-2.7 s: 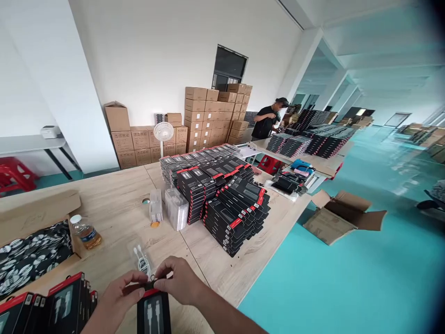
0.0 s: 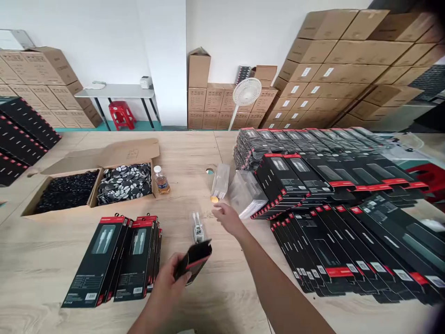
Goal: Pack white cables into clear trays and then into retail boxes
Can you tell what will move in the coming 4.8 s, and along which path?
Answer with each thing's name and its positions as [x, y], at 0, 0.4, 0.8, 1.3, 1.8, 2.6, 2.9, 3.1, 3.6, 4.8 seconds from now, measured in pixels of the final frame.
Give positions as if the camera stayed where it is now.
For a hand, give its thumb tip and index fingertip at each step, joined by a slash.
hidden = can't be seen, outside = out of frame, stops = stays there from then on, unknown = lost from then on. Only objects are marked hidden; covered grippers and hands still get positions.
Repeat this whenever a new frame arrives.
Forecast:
black and red retail box: [193, 263] [191, 272] [210, 286] [212, 328] outside outside [165, 269] [131, 263] stops
black and red retail box: hidden hidden hidden hidden hidden hidden hidden hidden [311, 269] [197, 279]
clear tray with white cable: [198, 228] [205, 232] [219, 220] [213, 294] hidden hidden hidden hidden hidden hidden
clear tray with white cable: hidden hidden [201, 231] [201, 231] [201, 231] [201, 231] [201, 231] [201, 231] [201, 231] [209, 218]
left hand: [195, 270]/[195, 258] [193, 277]/[194, 266] [214, 268]/[212, 254] [216, 315]/[205, 259] [226, 303]/[224, 293] [208, 312]/[212, 269] [110, 274]/[114, 250] [109, 258]/[112, 243] [157, 288]/[167, 275] [197, 273]/[196, 262]
right hand: [212, 210]/[213, 208] [194, 216]/[201, 202] [216, 204]/[226, 188] [226, 286]/[224, 257] [242, 309]/[242, 305] [228, 312]/[229, 266] [174, 253]/[181, 224] [173, 253]/[178, 232] [330, 284]/[336, 281] [204, 206]/[210, 191]

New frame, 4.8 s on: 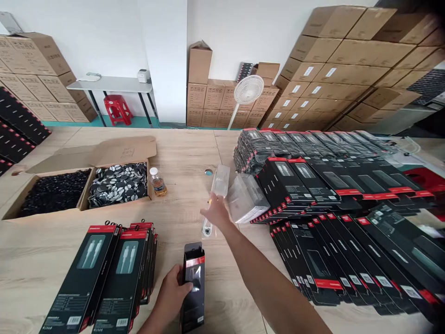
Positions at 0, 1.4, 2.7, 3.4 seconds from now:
black and red retail box: [193, 288] [215, 330] outside [208, 333]
clear tray with white cable: [207, 224] outside hidden hidden
left hand: [194, 284]/[193, 271] outside/[219, 317] [223, 317]/[228, 309] [210, 327]/[218, 315]
right hand: [202, 211]/[209, 194] [237, 290]/[227, 280] [236, 326]/[236, 315] outside/[225, 288]

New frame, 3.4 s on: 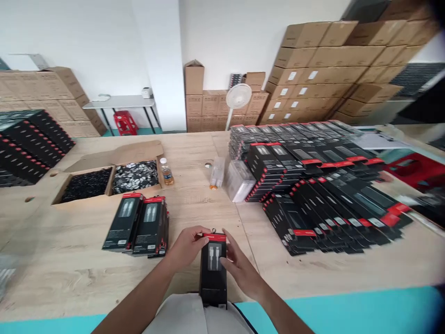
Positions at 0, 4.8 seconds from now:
right hand: [223, 254]/[224, 229] [133, 282]/[143, 272]

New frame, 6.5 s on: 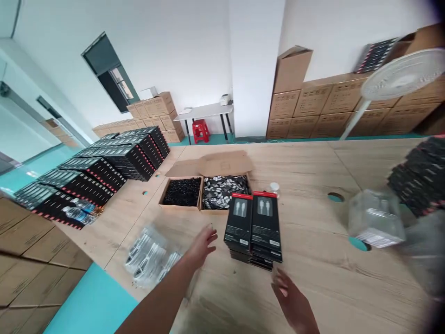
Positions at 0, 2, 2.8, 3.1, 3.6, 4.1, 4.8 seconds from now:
pile of clear trays with white cables: [151, 258] outside outside stops
left hand: [207, 225]/[211, 223] outside/[252, 314] unknown
right hand: [270, 281]/[269, 268] outside unknown

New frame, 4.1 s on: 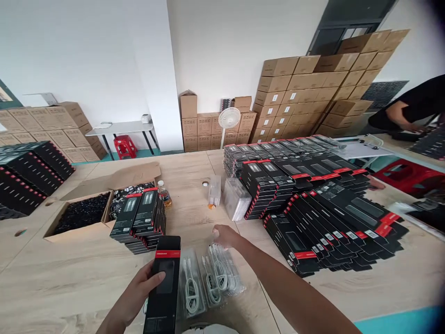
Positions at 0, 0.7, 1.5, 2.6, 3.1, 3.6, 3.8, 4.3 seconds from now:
black and red retail box: [163, 286] [169, 290] [155, 292] [207, 289] [213, 274] [218, 268] [217, 268] [211, 305]
clear tray with white cable: [220, 266] [209, 277] [208, 277] [207, 274] hidden hidden hidden hidden
left hand: [165, 268]/[171, 257] [171, 269]/[177, 257] [157, 270]/[161, 262] [207, 267]/[197, 240] [206, 251]/[205, 250] [213, 262]/[212, 257] [212, 259]/[211, 257] [206, 264]/[207, 262]
right hand: [213, 240]/[213, 235] [213, 252]/[211, 237] [210, 275]/[193, 248] [212, 250]/[204, 246] [220, 262]/[216, 254] [224, 266]/[225, 261] [222, 262]/[223, 259] [221, 263]/[214, 263]

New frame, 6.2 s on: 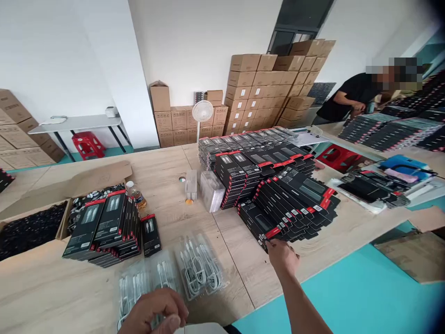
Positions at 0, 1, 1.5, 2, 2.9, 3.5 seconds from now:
black and red retail box: [258, 221] [131, 306] [172, 274] [190, 280] [185, 285] [186, 293]
clear tray with white cable: [200, 263] [196, 259] [197, 214] [194, 208] [184, 272] hidden
right hand: [267, 241]/[269, 247] [182, 238]/[182, 231] [195, 184]/[194, 183] [194, 178]/[192, 177] [187, 249]/[184, 246] [182, 248]/[187, 247]

